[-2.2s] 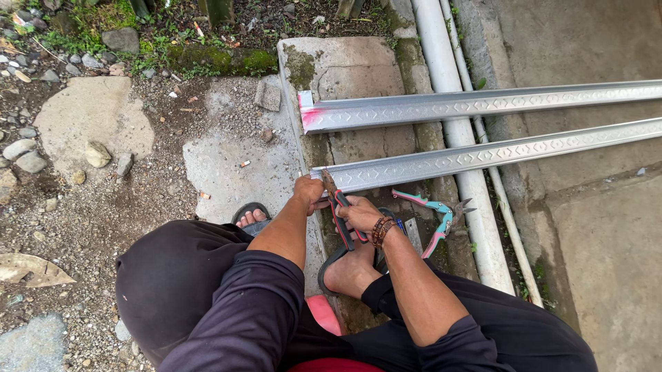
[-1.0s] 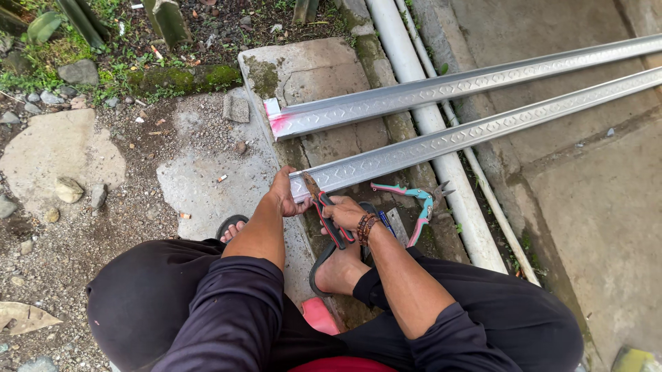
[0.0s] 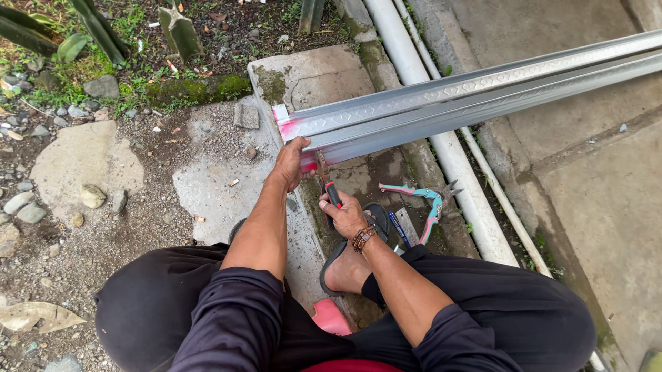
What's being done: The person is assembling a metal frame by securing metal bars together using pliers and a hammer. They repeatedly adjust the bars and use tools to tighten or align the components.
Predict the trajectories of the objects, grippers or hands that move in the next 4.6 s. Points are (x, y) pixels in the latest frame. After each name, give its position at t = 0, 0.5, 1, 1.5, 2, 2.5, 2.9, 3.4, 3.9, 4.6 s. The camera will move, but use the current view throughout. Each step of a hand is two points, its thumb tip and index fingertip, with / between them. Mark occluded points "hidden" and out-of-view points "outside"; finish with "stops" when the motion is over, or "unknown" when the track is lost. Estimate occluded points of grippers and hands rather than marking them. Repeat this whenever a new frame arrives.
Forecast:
silver metal channel bar with pink end: (478, 106) (472, 112) (471, 115) (490, 117) (483, 118) (483, 123) (487, 117) (475, 121) (489, 120) (494, 120)
pliers with red and black handles: (329, 186) (320, 187) (311, 185) (325, 205) (330, 208) (328, 215) (325, 215) (326, 208) (331, 216) (331, 217)
left hand: (309, 134)/(316, 142) (305, 137)/(311, 143) (304, 139)/(315, 153) (354, 153)/(355, 171) (349, 176)/(347, 178) (348, 184)/(344, 185) (337, 180)/(332, 174) (346, 174)/(343, 184) (344, 182)/(340, 183) (351, 184)/(349, 185)
right hand: (317, 201)/(318, 198) (307, 194)/(323, 190) (306, 205)/(308, 196) (323, 222)/(324, 214) (328, 228)/(323, 213) (321, 226)/(323, 221) (321, 228)/(322, 224) (324, 226)/(327, 222) (321, 232)/(328, 238) (319, 228)/(323, 231)

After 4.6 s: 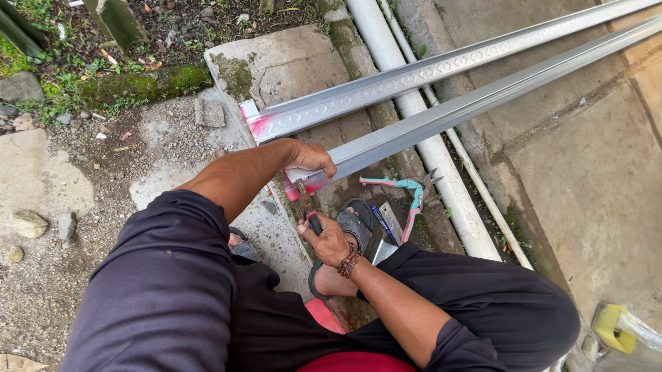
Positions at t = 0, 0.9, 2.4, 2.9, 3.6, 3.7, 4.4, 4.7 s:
silver metal channel bar with pink end: (471, 104) (460, 106) (463, 108) (459, 107) (459, 106) (460, 107) (453, 110) (453, 111)
left hand: (329, 179)/(327, 178) (325, 178)/(321, 176) (324, 180)/(316, 176) (329, 180)/(317, 173) (325, 179)/(314, 174) (325, 179)/(315, 175) (318, 181)/(311, 179) (315, 186)/(306, 182)

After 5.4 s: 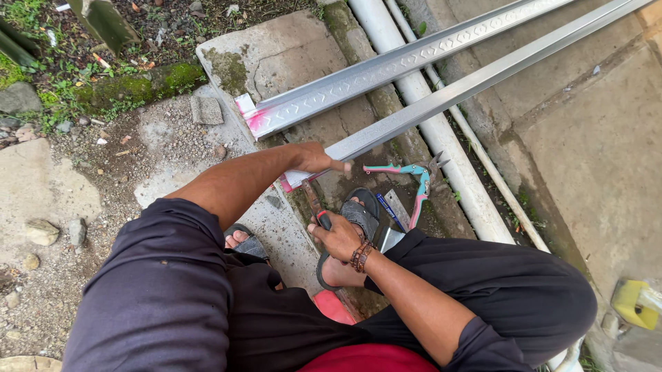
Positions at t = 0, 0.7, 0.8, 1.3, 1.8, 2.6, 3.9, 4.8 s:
silver metal channel bar with pink end: (463, 88) (453, 95) (452, 95) (453, 99) (459, 87) (457, 89) (462, 87) (463, 85)
pliers with red and black handles: (321, 214) (319, 208) (318, 205) (319, 206) (311, 196) (314, 201) (320, 200) (310, 200)
left hand: (347, 169)/(328, 164) (335, 134)/(331, 146) (335, 132)/(333, 146) (306, 150)/(311, 185) (290, 157)/(297, 175) (296, 135)/(303, 161) (310, 144)/(304, 161) (310, 177)/(301, 170)
right hand: (307, 226)/(311, 223) (308, 220)/(312, 220) (308, 220)/(312, 219) (310, 222)/(314, 222) (305, 212)/(308, 206) (303, 211)/(305, 214) (311, 204)/(314, 211) (303, 218)/(315, 218)

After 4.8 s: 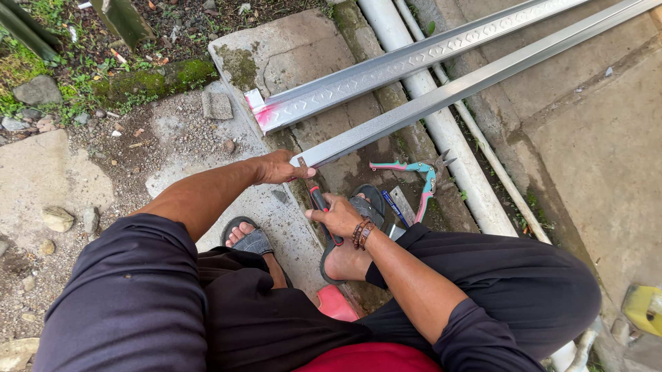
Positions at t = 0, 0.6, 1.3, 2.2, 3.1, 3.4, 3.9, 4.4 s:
silver metal channel bar with pink end: (471, 84) (471, 83) (472, 84) (490, 87) (459, 98) (465, 90) stops
pliers with red and black handles: (317, 196) (318, 195) (316, 195) (329, 206) (316, 221) (322, 212) stops
left hand: (316, 174)/(308, 167) (316, 168)/(304, 169) (317, 175)/(304, 169) (354, 184)/(352, 172) (330, 176)/(327, 172) (332, 170)/(326, 166) (328, 172)/(323, 167) (327, 173)/(323, 171)
right hand: (309, 214)/(321, 214) (310, 198)/(317, 212) (305, 221)/(318, 216) (332, 235)/(336, 229) (311, 246)/(311, 233) (315, 234)/(318, 232) stops

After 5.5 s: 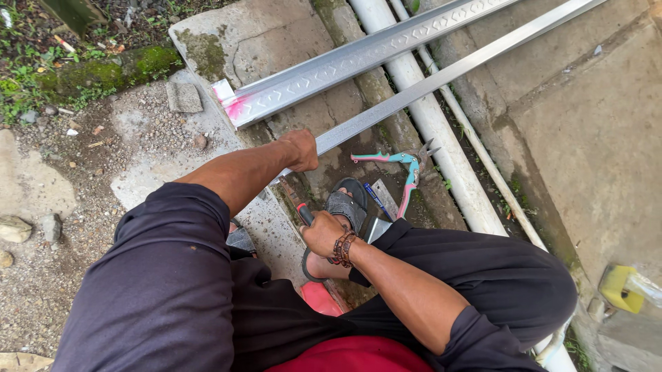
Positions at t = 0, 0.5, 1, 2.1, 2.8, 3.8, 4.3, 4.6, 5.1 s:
silver metal channel bar with pink end: (440, 79) (447, 75) (447, 74) (443, 77) (446, 81) (448, 79) (453, 77) (448, 80) (442, 83)
pliers with red and black handles: (301, 207) (300, 214) (297, 214) (310, 205) (302, 213) (310, 204) (311, 196) (311, 195) (307, 203)
left hand: (302, 158)/(297, 155) (315, 160)/(308, 154) (314, 157)/(306, 149) (339, 134)/(321, 145) (342, 152)/(325, 148) (341, 141)/(336, 138) (345, 141)/(339, 141) (346, 140)/(343, 144) (341, 147)/(329, 145)
right hand: (303, 228)/(311, 230) (297, 236)/(306, 235) (291, 235)/(300, 234) (308, 227)/(313, 223) (291, 234)/(292, 225) (307, 228)/(306, 221) (304, 214)/(306, 210) (300, 215)/(305, 210) (299, 220)/(301, 216)

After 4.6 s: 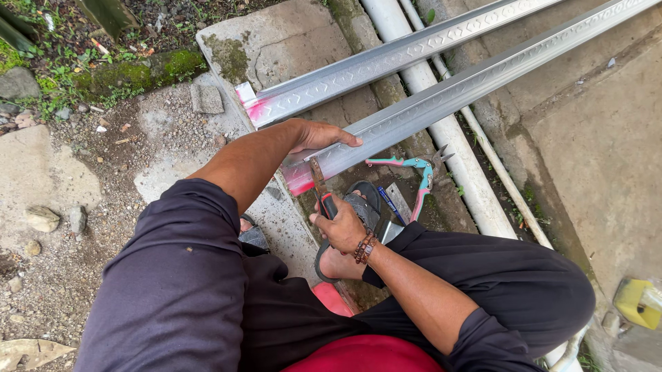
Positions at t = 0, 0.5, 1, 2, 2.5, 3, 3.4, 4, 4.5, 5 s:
silver metal channel bar with pink end: (463, 88) (456, 91) (459, 84) (462, 83) (459, 87) (461, 83) (456, 86) (458, 91) (448, 89) (466, 90)
pliers with red and black handles: (325, 197) (320, 205) (317, 209) (311, 210) (312, 217) (310, 210) (308, 211) (317, 216) (335, 202) (354, 173)
left hand: (361, 144)/(357, 149) (356, 151)/(342, 149) (348, 160)/(327, 151) (344, 163)/(323, 154) (347, 164)/(328, 154) (346, 160)/(326, 151) (346, 159)/(328, 151) (347, 143)/(337, 149) (342, 136)/(331, 139) (346, 137)/(330, 140)
right hand: (313, 217)/(317, 212) (312, 221)/(313, 218) (312, 230)/(319, 229) (308, 232)/(310, 225) (308, 237)/(310, 234) (312, 231)/(311, 222) (305, 230)/(308, 226) (313, 233)/(307, 224) (323, 213)/(322, 200) (342, 160)/(352, 155)

